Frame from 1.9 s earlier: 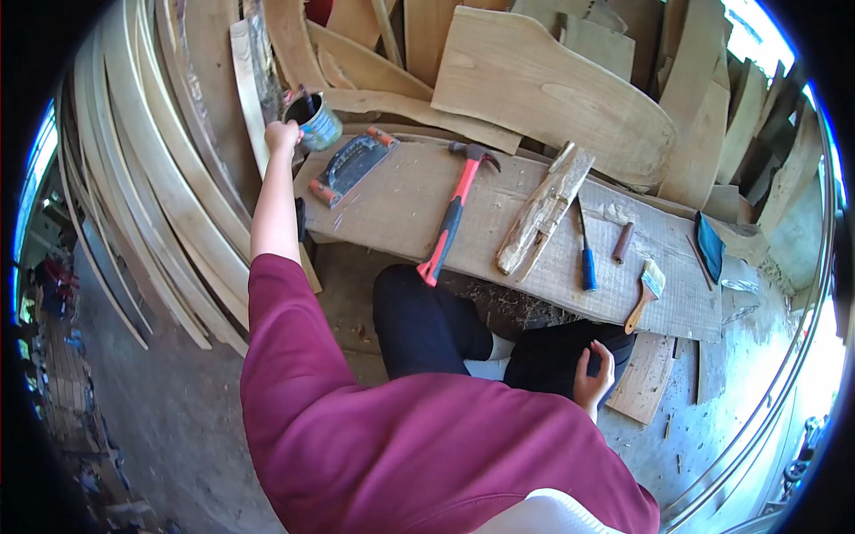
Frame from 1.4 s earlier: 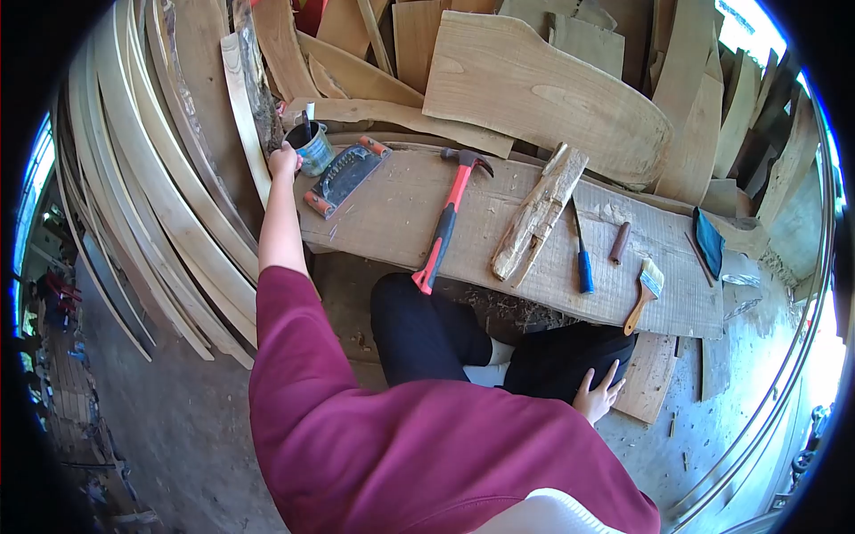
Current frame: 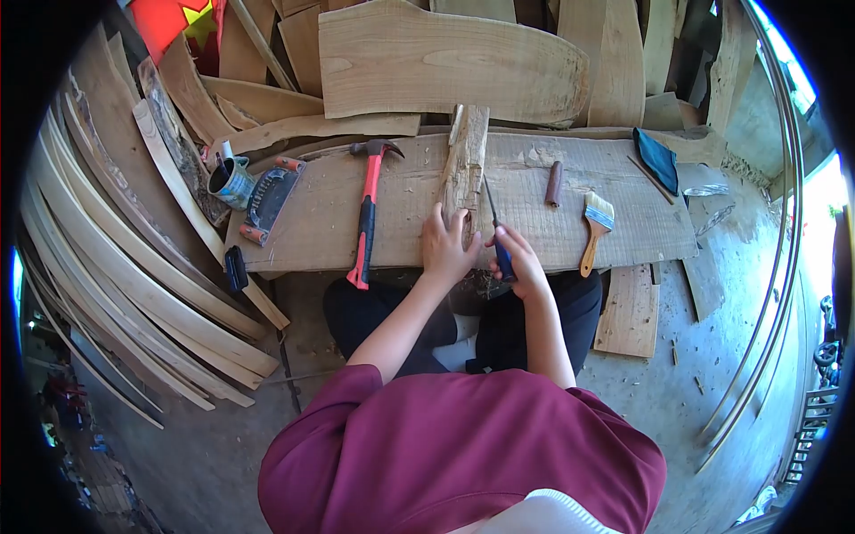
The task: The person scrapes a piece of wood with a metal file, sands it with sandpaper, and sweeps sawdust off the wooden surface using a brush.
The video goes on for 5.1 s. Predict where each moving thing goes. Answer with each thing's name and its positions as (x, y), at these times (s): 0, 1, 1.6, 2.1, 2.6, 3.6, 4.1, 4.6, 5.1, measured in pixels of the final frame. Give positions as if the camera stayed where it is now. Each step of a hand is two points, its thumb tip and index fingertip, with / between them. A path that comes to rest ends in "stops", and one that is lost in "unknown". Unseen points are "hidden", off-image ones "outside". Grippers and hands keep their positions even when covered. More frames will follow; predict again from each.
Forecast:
blue-handled flat metal file: (497, 230) (493, 231) (489, 231) (488, 234) (488, 229) (496, 238) (496, 233) (489, 235) (486, 246)
left hand: (476, 235)/(461, 210) (474, 230)/(452, 193) stops
right hand: (500, 231)/(492, 225) (492, 246)/(494, 228) (488, 248)/(492, 226) (488, 252)/(492, 229) (486, 247)/(490, 225) (495, 256)/(504, 242) (498, 254)/(501, 239) (490, 254)/(492, 236) (486, 266)/(489, 244)

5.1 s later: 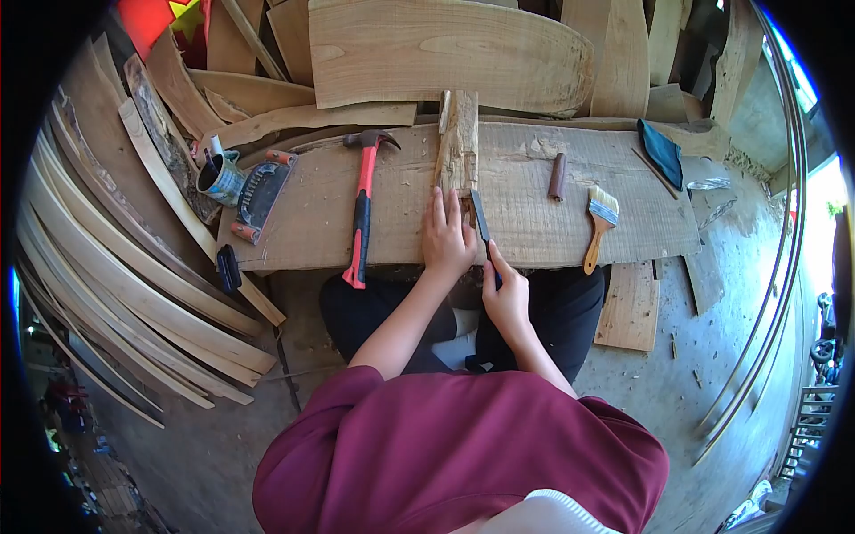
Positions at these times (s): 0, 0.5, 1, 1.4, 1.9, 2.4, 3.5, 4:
blue-handled flat metal file: (488, 243) (494, 234) (497, 242) (495, 246) (491, 246) (489, 245) (501, 216) (493, 242)
right hand: (488, 264)/(491, 241) (498, 256)/(499, 239) (502, 263)/(501, 241) (500, 266)/(501, 245) (494, 267)/(496, 246) (491, 267)/(493, 244) (501, 246)/(506, 218) (484, 273)/(505, 237)

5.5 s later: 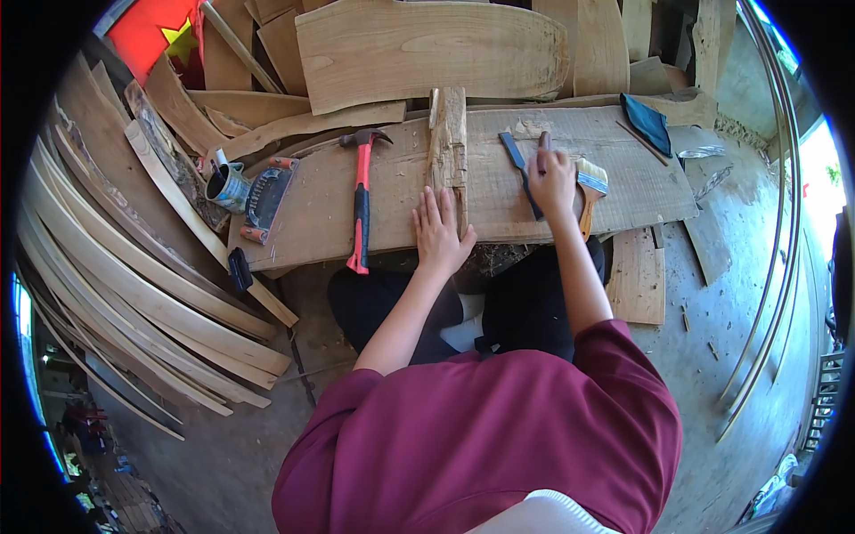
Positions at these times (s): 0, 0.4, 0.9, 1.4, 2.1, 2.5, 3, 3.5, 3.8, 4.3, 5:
brown rolled sandpaper: (544, 148) (535, 133) (468, 130) (451, 137) (441, 106) (446, 131) (447, 93) (445, 114) (446, 90) (445, 110) (445, 115)
left hand: (469, 227)/(441, 189) (468, 233)/(439, 193) (469, 212)/(440, 179) (469, 213)/(439, 179) (470, 206)/(438, 174) (469, 204)/(438, 167) unknown
right hand: (531, 162)/(541, 150) (532, 143)/(544, 136) (473, 137)/(482, 131) (456, 145)/(463, 137) (444, 115)/(446, 113) (455, 144)/(454, 138) (450, 102)/(449, 95) (452, 125)/(450, 120) (449, 97)/(450, 93) (451, 121)/(449, 115) (451, 127)/(451, 120)

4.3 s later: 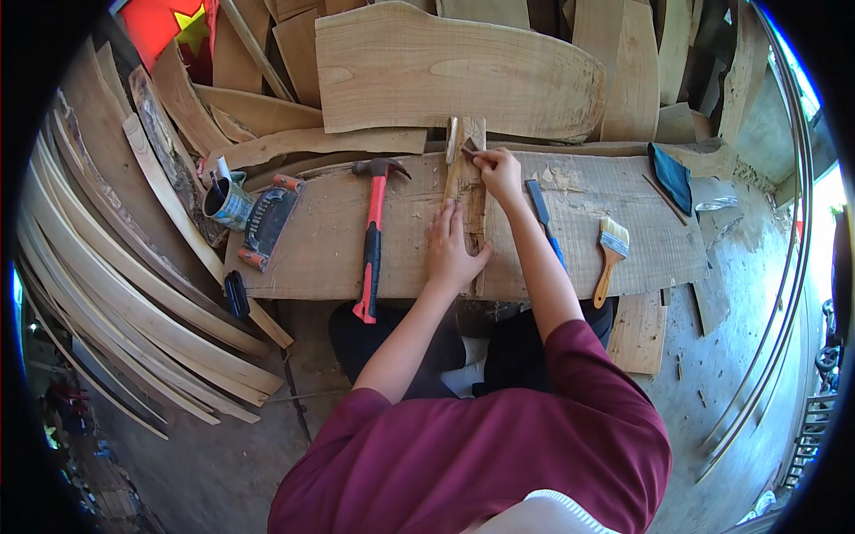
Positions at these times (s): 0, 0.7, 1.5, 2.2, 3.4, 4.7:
right hand: (477, 161)/(476, 154) (476, 168)/(477, 160) (476, 150)/(476, 145) (479, 156)/(491, 156) (474, 164)/(479, 167) (473, 143)/(480, 150)

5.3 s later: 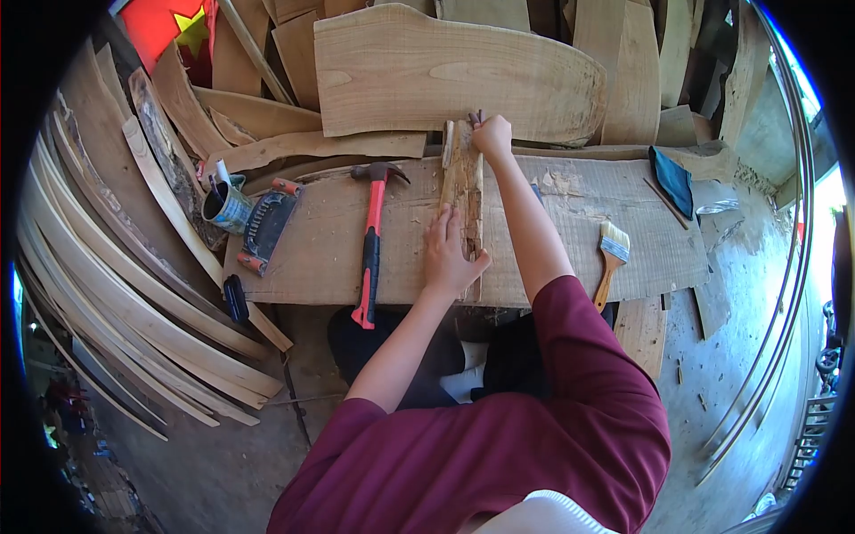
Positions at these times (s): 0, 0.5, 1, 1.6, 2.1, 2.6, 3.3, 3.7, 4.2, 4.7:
brown rolled sandpaper: (477, 121) (478, 142) (480, 173) (571, 218) stops
wooden-handled paintbrush: (612, 260) (612, 260) (612, 260) (608, 263) (621, 261) (509, 170) (523, 138) (507, 159) (554, 145) (580, 167)
right hand: (474, 125)/(481, 128) (475, 148)/(476, 151) (476, 180)/(483, 188) (601, 243)/(619, 249) (608, 263)/(622, 267) (517, 180)/(518, 169) (528, 141)/(532, 137) (528, 136)/(529, 134) (559, 122)/(559, 121) (579, 152)/(577, 147)

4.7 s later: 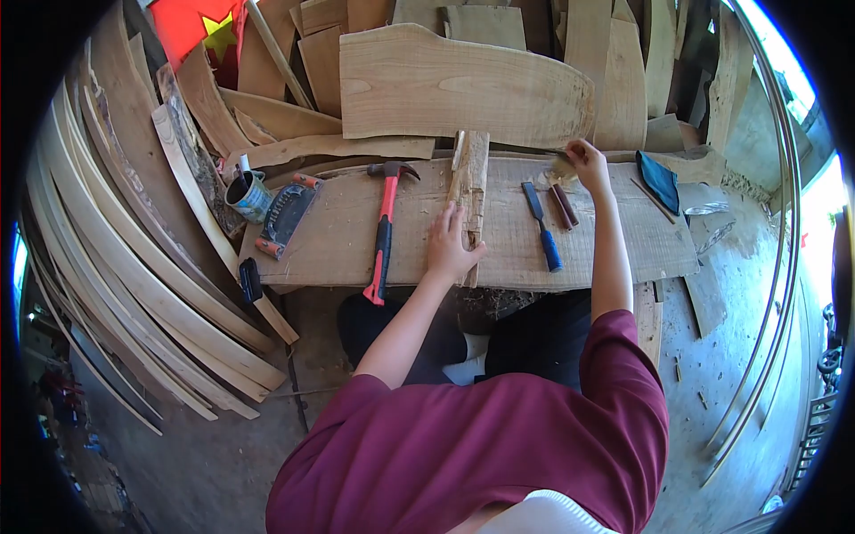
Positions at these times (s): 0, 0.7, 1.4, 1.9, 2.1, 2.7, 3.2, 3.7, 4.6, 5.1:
rough splintered piece of wood: (468, 203) (511, 211) stops
wooden-handled paintbrush: (568, 162) (548, 172) (396, 239) (352, 268) (360, 274) (282, 268) (272, 257) (249, 197) (333, 176) (329, 182)
red and black claw hammer: (383, 227) (383, 227) (383, 227) (384, 226) (383, 227) (309, 220) (294, 211) stops
left hand: (482, 245)/(461, 207) (528, 249)/(507, 212) (405, 222)/(392, 232) (382, 248)/(369, 243) (393, 259)/(375, 252) (314, 249)/(298, 238) (301, 239)/(285, 236) (236, 173)/(245, 182) (344, 160)/(337, 173) (320, 160)/(327, 175)
right hand: (569, 153)/(567, 148) (557, 171)/(555, 160) (560, 256)/(561, 246) (581, 320)/(604, 313) stops

